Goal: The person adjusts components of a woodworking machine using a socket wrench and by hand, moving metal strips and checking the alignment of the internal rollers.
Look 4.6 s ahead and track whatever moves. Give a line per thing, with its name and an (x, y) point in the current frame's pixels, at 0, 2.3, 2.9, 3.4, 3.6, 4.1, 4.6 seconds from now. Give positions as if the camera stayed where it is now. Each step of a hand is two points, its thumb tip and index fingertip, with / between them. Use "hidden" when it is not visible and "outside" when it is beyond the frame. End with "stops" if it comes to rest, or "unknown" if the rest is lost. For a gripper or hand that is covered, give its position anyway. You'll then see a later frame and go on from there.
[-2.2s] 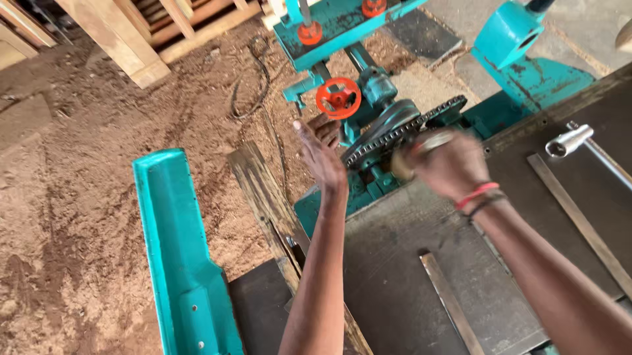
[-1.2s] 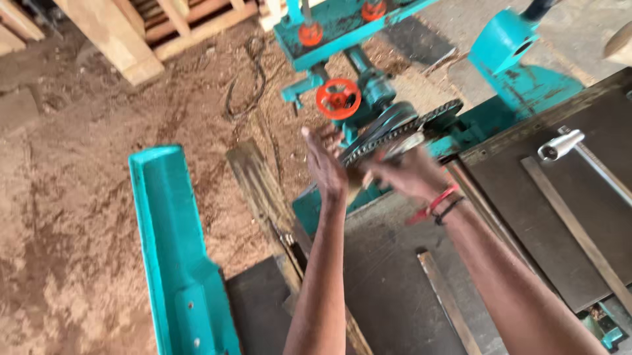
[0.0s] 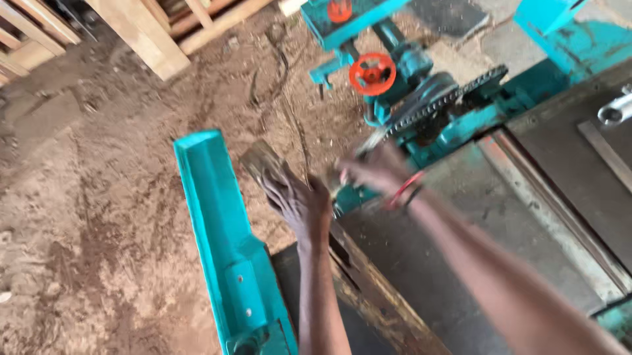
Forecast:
paint brush: (351, 163) outside outside outside stops
weathered wooden plank: (341, 261) (480, 267) stops
flat steel planer blade: (610, 160) (610, 160) (610, 160) (610, 160) (610, 160) (627, 202) outside
left hand: (310, 175)/(278, 161) (556, 177)/(546, 156) (597, 193)/(580, 159) (592, 190)/(578, 157) (593, 190)/(579, 158) (590, 189)/(576, 157) (587, 189)/(571, 157)
right hand: (342, 163)/(348, 162) outside outside outside outside outside outside

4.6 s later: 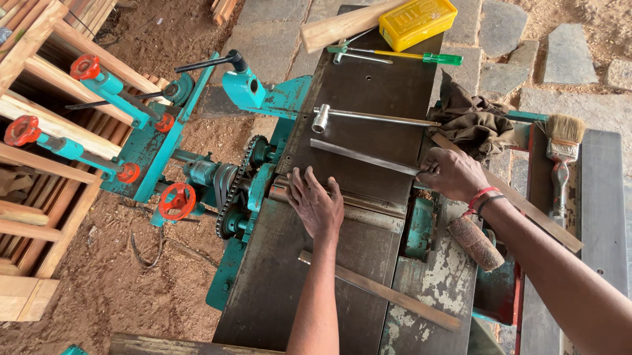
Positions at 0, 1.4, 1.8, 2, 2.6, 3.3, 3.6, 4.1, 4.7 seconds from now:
flat steel planer blade: (510, 193) (497, 174) (464, 189) (454, 193) (412, 206) (350, 198) (342, 173) (343, 171) (333, 166)
left hand: (330, 178)/(308, 167) (346, 179)/(326, 169) (414, 178)/(411, 169) (401, 175)/(405, 173) (339, 180)/(346, 181) (299, 181)/(296, 177) (301, 163)/(294, 156) (318, 171)/(316, 154) (294, 153)/(291, 150)
right hand: (421, 178)/(429, 164) (513, 191)/(515, 184) (487, 202)/(483, 195) (474, 209)/(469, 205) (460, 229)/(454, 226) (434, 211)/(434, 207) (438, 180)/(446, 181) (431, 188)/(437, 186) (407, 187)/(412, 174)

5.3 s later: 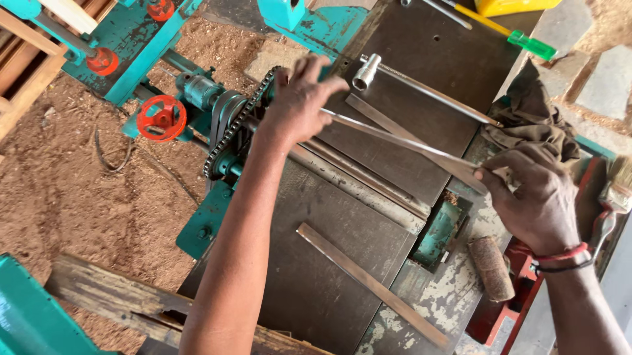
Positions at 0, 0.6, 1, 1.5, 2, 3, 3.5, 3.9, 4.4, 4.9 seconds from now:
flat steel planer blade: (400, 141) (400, 151) (395, 150) (400, 143) (404, 139) (382, 178) (370, 175) stops
left hand: (327, 121)/(339, 92) (335, 110)/(337, 108) (336, 121)/(336, 113) (325, 131)/(330, 127) (323, 131)/(329, 129) (326, 148)/(329, 147) (290, 120)/(288, 112) (297, 127)/(293, 126) stops
right hand: (482, 175)/(490, 167) (454, 182)/(465, 164) (453, 186)/(455, 180) (468, 150)/(473, 150) (469, 141)/(478, 140) (433, 215)/(439, 212) (440, 219)/(441, 213) (446, 225)/(443, 215) (439, 221)/(443, 215) (438, 223)/(440, 217)

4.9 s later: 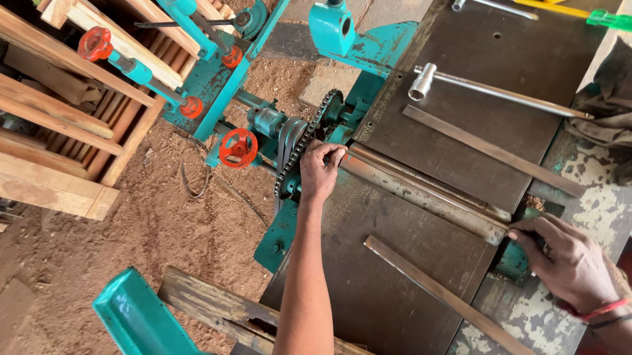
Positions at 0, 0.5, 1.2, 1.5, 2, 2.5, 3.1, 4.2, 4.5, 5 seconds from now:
flat steel planer blade: (427, 190) (439, 184) (443, 180) (423, 182) (426, 179) (424, 180) (425, 179) (444, 187) (440, 187) (439, 185)
right hand: (513, 235)/(515, 228) (533, 222)/(535, 225) (539, 224)/(543, 222) (515, 226)/(516, 220) (516, 221)/(521, 217) (515, 221)/(519, 218) (517, 219)/(513, 214) (542, 235)/(545, 236) (535, 233)/(537, 232) (533, 232)/(534, 228)

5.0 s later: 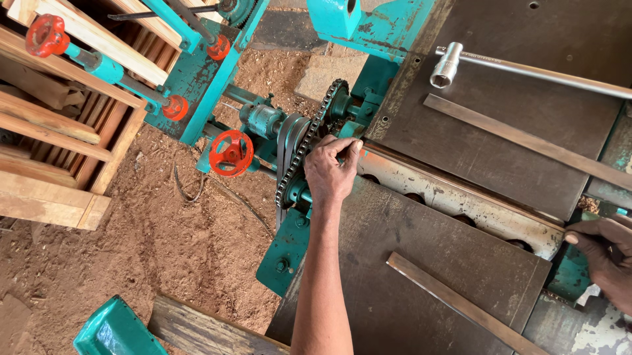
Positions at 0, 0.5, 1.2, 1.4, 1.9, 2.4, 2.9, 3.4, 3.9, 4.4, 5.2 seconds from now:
flat steel planer blade: (462, 186) (463, 188) (445, 181) (445, 182) (444, 182) (444, 177) (444, 178) (444, 177) (445, 177) (443, 178) hidden
cylindrical cutter head with bolts: (457, 197) (457, 197) (457, 197) (457, 197) (457, 197) (457, 197) (457, 197) (457, 197) (457, 197) (457, 197) (441, 191)
left hand: (360, 141)/(356, 143) (362, 142)/(359, 143) (350, 139)/(345, 138) (350, 140)/(345, 139) (349, 139)/(345, 138) (349, 137)/(345, 135) (349, 136)/(345, 136) (348, 136)/(345, 138) (350, 136)/(346, 137) (348, 136)/(345, 136) (369, 157)/(348, 136)
right hand: (570, 238)/(571, 232) (570, 235)/(571, 232) (559, 234)/(560, 224) (559, 235)/(560, 226) (558, 233)/(559, 225) (558, 226)/(555, 219) (554, 228)/(555, 223) (554, 227)/(557, 223) (559, 223)/(561, 218) (555, 224)/(557, 218) (551, 212)/(592, 167)

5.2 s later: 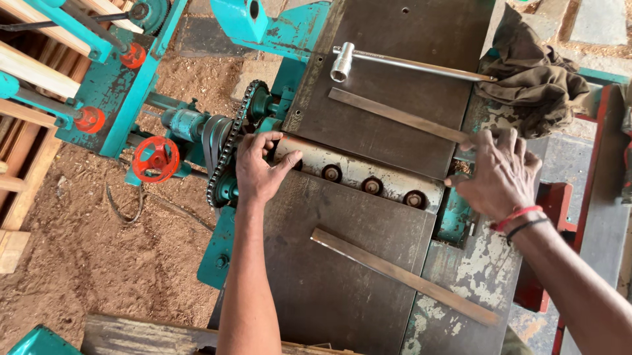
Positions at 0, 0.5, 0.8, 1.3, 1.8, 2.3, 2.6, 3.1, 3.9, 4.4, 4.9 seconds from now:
cylindrical cutter head with bolts: (357, 174) (353, 178) (354, 175) (353, 177) (353, 176) (354, 175) (352, 175) (353, 175) (351, 178) (351, 179) (343, 175)
right hand: (448, 183)/(470, 144) (441, 187)/(447, 162) (423, 186)/(435, 169) (417, 199)/(415, 190) (418, 197)/(417, 192) (422, 196)/(423, 193) (418, 193)/(432, 194) (397, 188)/(389, 183) (376, 185)/(379, 184) (376, 186)/(388, 183) (344, 173)/(336, 169)

